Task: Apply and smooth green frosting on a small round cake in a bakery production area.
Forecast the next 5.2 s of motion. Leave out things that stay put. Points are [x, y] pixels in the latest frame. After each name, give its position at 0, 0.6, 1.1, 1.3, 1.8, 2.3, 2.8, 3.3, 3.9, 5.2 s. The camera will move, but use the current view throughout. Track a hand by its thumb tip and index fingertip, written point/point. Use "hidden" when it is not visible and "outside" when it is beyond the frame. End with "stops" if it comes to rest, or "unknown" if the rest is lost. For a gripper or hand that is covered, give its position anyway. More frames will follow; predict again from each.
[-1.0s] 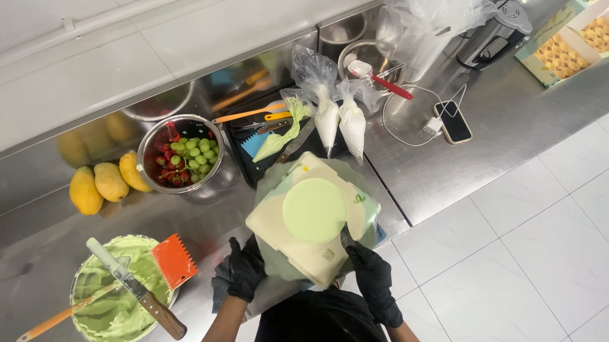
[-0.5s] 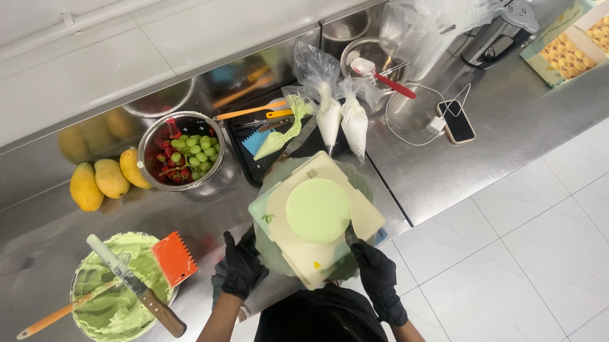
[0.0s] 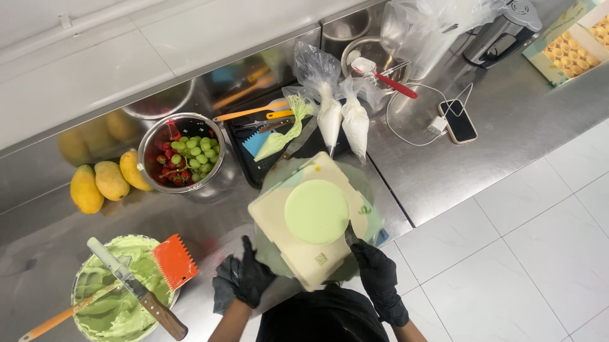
black playing-card scraper: [350, 234] [352, 234] [375, 228] [398, 209] [323, 224] [337, 207] [317, 228] [317, 231] [326, 222] [310, 232]
green frosted cake on square board: [316, 212] [318, 212] [319, 214] [318, 215] [335, 214] [336, 215] [334, 215] stops
left hand: [245, 241]/[266, 238] [271, 256]/[265, 247] [280, 273]/[268, 262] [282, 274]/[270, 266] [275, 273]/[268, 270] [294, 275]/[279, 258] [281, 275]/[267, 262] [276, 270]/[269, 259] [275, 269]/[261, 261] [258, 276]/[256, 266]
right hand: [358, 255]/[358, 243] [359, 253]/[360, 242] [382, 245]/[387, 232] [408, 226]/[410, 217] [329, 222]/[335, 218] [348, 206]/[349, 202] [324, 225]/[331, 223] [326, 225]/[332, 220] [337, 215]/[340, 213] [318, 226]/[324, 222]

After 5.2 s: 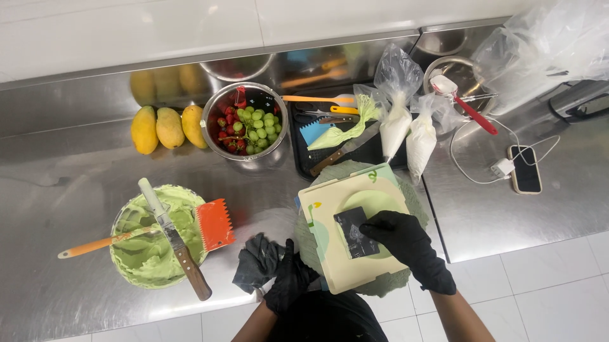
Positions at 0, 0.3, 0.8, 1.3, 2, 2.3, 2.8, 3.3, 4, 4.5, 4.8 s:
black playing-card scraper: [356, 233] [392, 214] [384, 216] [375, 218] [398, 216] [356, 223] [400, 244] [377, 247] [387, 241] [387, 232] [208, 229]
left hand: [284, 256]/[283, 246] [280, 255]/[283, 246] [273, 252]/[283, 246] [274, 246]/[292, 244] [275, 241]/[299, 244] [281, 247]/[298, 256] [273, 233]/[296, 239] [274, 229]/[295, 235] [295, 260]/[283, 252] [324, 273]/[316, 264] [320, 268]/[312, 261]
right hand: [367, 229]/[372, 227] [399, 217]/[402, 215] [393, 218]/[394, 214] [385, 219]/[389, 216] [406, 220]/[406, 216] [371, 225]/[372, 219] [415, 243]/[415, 244] [389, 250]/[392, 247] [400, 242]/[404, 241] [392, 237]/[394, 233] [216, 232]/[219, 227]

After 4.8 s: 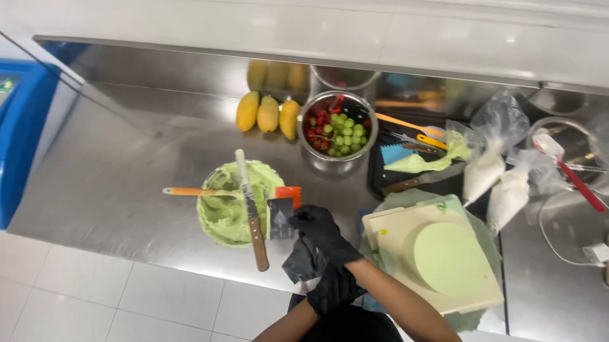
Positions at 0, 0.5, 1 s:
black playing-card scraper: [281, 218] [253, 200] [253, 200]
dark gray wiping cloth: [304, 261] [297, 258] [313, 271]
left hand: [366, 292]/[360, 282] [321, 268]/[320, 257] [303, 265]/[306, 254]
right hand: [293, 222]/[296, 218] [291, 219]/[297, 214] [319, 269]/[325, 256]

